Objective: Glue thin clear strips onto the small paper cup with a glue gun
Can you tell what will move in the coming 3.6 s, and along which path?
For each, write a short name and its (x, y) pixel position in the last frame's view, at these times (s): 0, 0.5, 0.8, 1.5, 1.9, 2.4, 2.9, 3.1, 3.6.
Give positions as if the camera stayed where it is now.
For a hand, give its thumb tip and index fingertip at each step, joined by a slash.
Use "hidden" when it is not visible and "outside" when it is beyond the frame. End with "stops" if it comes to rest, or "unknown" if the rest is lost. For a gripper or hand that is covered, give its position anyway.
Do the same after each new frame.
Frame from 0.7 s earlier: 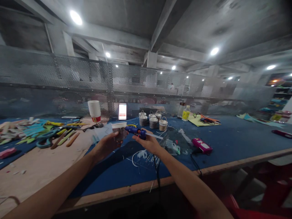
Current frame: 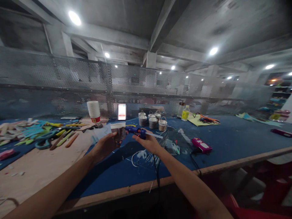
blue glue gun: (136, 131) (137, 131) (138, 131) (140, 129) (136, 137) (130, 139) stops
right hand: (133, 137)/(134, 134) (133, 136)/(133, 131) (133, 136)/(133, 130) (136, 132)/(137, 134) (138, 142)/(141, 136) (123, 140)/(123, 134) (127, 130)/(128, 132) (130, 127)/(128, 130) (132, 126)/(130, 130)

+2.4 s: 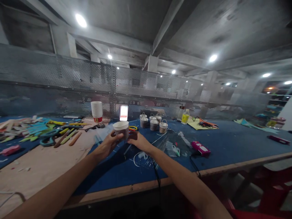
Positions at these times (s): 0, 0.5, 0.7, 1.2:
left hand: (124, 133)/(125, 126) (125, 133)/(126, 129) (125, 133)/(127, 129) (125, 133)/(130, 130)
right hand: (126, 141)/(126, 134) (130, 131)/(131, 133) (133, 128)/(131, 131) (135, 127)/(133, 130)

